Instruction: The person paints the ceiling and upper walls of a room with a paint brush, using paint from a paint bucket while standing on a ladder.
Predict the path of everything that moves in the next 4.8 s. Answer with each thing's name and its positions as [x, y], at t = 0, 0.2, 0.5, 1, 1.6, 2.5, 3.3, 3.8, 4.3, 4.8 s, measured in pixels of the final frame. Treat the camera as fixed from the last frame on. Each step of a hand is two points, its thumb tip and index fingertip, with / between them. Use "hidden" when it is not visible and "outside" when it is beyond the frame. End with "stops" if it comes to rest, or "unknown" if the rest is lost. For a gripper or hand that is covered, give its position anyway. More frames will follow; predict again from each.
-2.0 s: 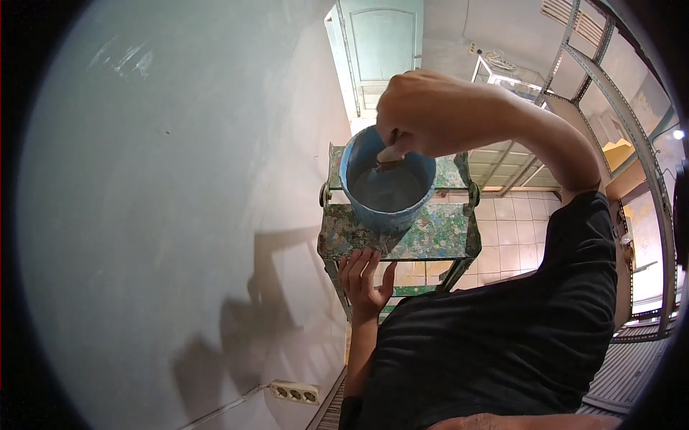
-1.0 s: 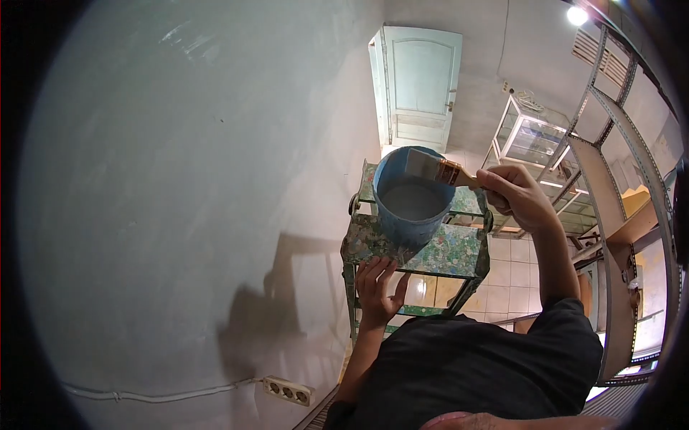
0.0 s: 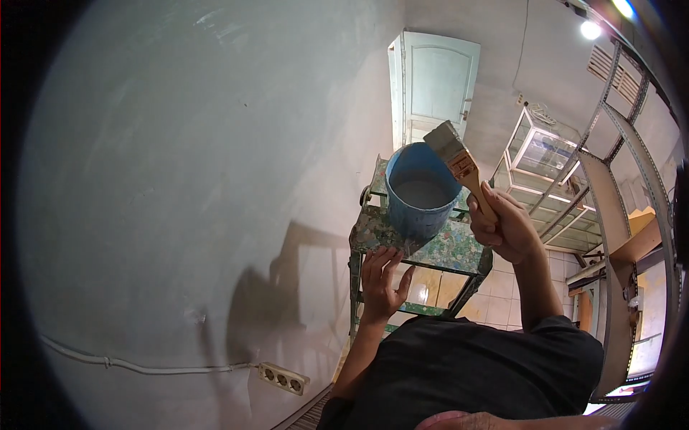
wooden paint brush with red tip: [465, 170] [461, 179] [374, 234] [236, 342] [226, 426] hidden hidden hidden hidden outside
left hand: [410, 268]/[401, 254] [409, 269]/[400, 254] [369, 285]/[369, 269] [264, 370]/[261, 352] [236, 422]/[240, 417] unknown
right hand: [488, 182]/[473, 209] [477, 203]/[456, 222] [370, 268]/[374, 267] [254, 365]/[263, 351] [259, 423]/[239, 421] [290, 429]/[268, 426] unknown

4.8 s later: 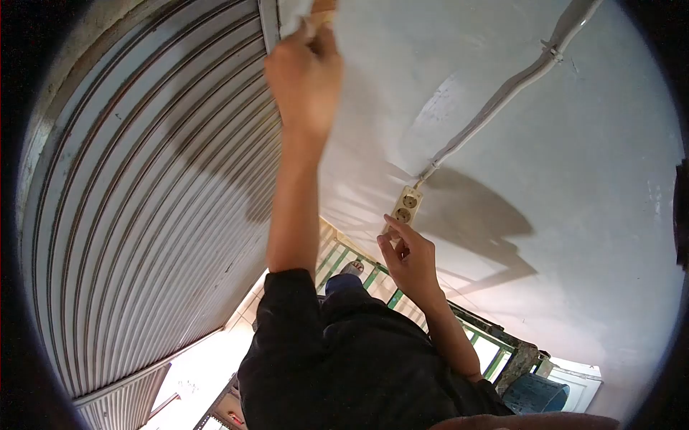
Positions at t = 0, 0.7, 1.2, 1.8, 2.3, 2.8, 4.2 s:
wooden paint brush with red tip: [322, 15] [338, 2] outside [394, 16] [441, 46] [328, 1] [388, 40]
left hand: [327, 30]/[321, 36] outside [371, 7]/outside outside [428, 66]/[435, 48] [322, 9]/[312, 6] [391, 61]/[391, 55]

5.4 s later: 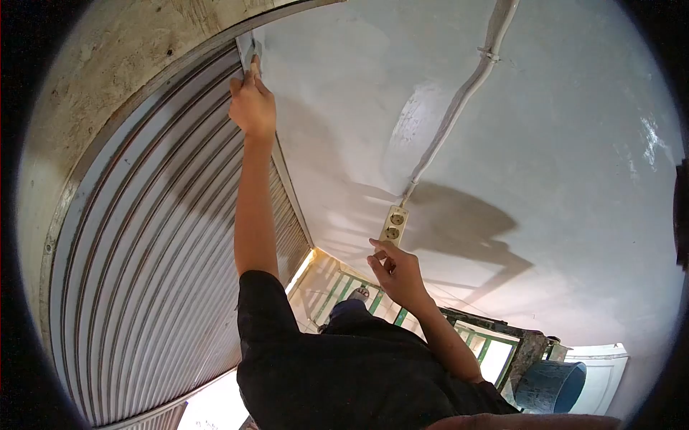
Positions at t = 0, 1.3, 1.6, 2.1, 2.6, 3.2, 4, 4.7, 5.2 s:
wooden paint brush with red tip: [255, 64] [312, 80] [304, 81] [400, 132] [316, 79] [297, 85] [338, 106] [357, 121] [382, 139]
left hand: [259, 80]/[254, 72] [302, 94]/[302, 83] [305, 97]/[305, 81] [389, 149]/[387, 136] [308, 90]/[303, 85] [297, 95]/[294, 90] [328, 114]/[326, 107] [357, 136]/[359, 122] [374, 147]/[369, 139]
right hand: [370, 260]/[373, 242] [377, 254]/[378, 237] [374, 257]/[375, 240] [371, 259]/[371, 242] [380, 258]/[380, 239] [382, 257]/[381, 240] [367, 263]/[367, 246] [358, 260]/[358, 244] [356, 267]/[355, 251]

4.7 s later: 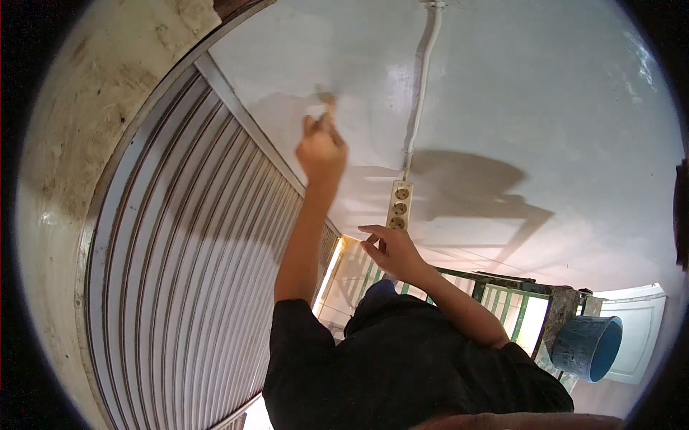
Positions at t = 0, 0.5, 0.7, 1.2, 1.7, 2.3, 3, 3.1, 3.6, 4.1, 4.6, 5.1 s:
wooden paint brush with red tip: [328, 110] [356, 120] [333, 108] [240, 101] [242, 85] [226, 100] [262, 79] [281, 88] [232, 72] [270, 102] [257, 93] [351, 125]
left hand: [332, 124]/[331, 109] [349, 131]/[344, 124] [324, 115]/[321, 110] [243, 113]/[238, 113] [256, 94]/[244, 90] [227, 108]/[231, 112] [265, 84]/[268, 92] [277, 101]/[285, 103] [236, 73]/[236, 84] [272, 111]/[276, 117] [259, 94]/[266, 105] [345, 137]/[346, 148]
right hand: [364, 244]/[361, 228] [364, 251]/[361, 236] [371, 247]/[366, 232] [375, 247]/[372, 231] [384, 238]/[381, 224] [367, 250]/[362, 237] [371, 242]/[368, 228] [366, 245]/[364, 231] [380, 245]/[376, 231] [365, 251]/[360, 237] [379, 243]/[376, 229] [357, 254]/[353, 240]

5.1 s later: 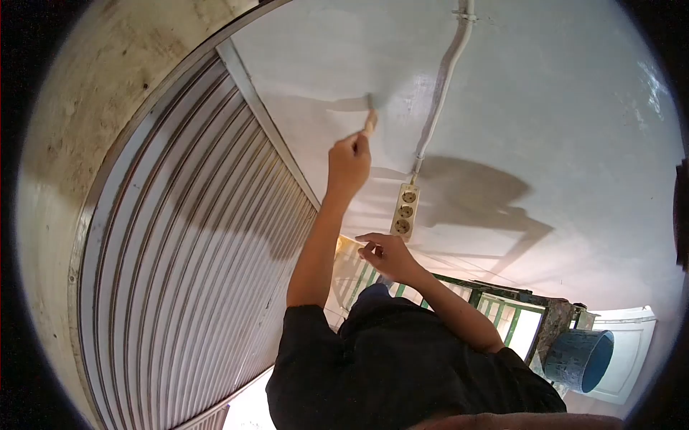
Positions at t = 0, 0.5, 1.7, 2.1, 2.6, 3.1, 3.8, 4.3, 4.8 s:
wooden paint brush with red tip: [369, 124] [361, 113] [362, 115] [377, 144] [255, 106] [258, 81] [264, 81] [331, 118] [346, 120]
left hand: [362, 135]/[362, 146] [352, 115]/[343, 129] [368, 128]/[367, 125] [372, 156]/[370, 151] [267, 107]/[264, 105] [268, 85]/[265, 88] [262, 78]/[265, 98] [324, 127]/[327, 142] [335, 128]/[337, 131]
right hand: [362, 253]/[359, 238] [368, 259]/[366, 247] [370, 256]/[366, 243] [359, 278]/[355, 265] [366, 267]/[364, 254] [370, 260]/[366, 249] [390, 246]/[388, 236] [376, 254]/[374, 243] [379, 260]/[378, 248]

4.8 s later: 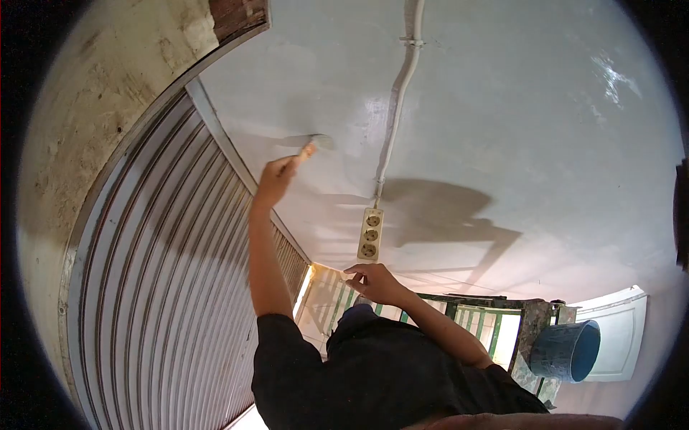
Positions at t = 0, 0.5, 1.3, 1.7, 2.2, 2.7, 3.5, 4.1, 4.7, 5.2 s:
wooden paint brush with red tip: [307, 152] [265, 116] [389, 252] [442, 246] [568, 330] [601, 355] [601, 345] [594, 349] [593, 354] [596, 359]
left hand: [296, 160]/[299, 162] [271, 128]/[272, 125] [379, 263]/[373, 263] [420, 271]/[414, 262] [499, 321]/[499, 316] [509, 351]/[521, 345] [504, 351]/[513, 344] [506, 351]/[516, 345] stops
right hand: [348, 284]/[347, 273] [348, 283]/[346, 272] [395, 270]/[399, 253] [428, 277]/[432, 259] [557, 328]/[575, 329] [600, 356]/[602, 359] [597, 347]/[600, 351] [588, 349]/[592, 354] [588, 355]/[591, 360] [601, 360]/[601, 368]

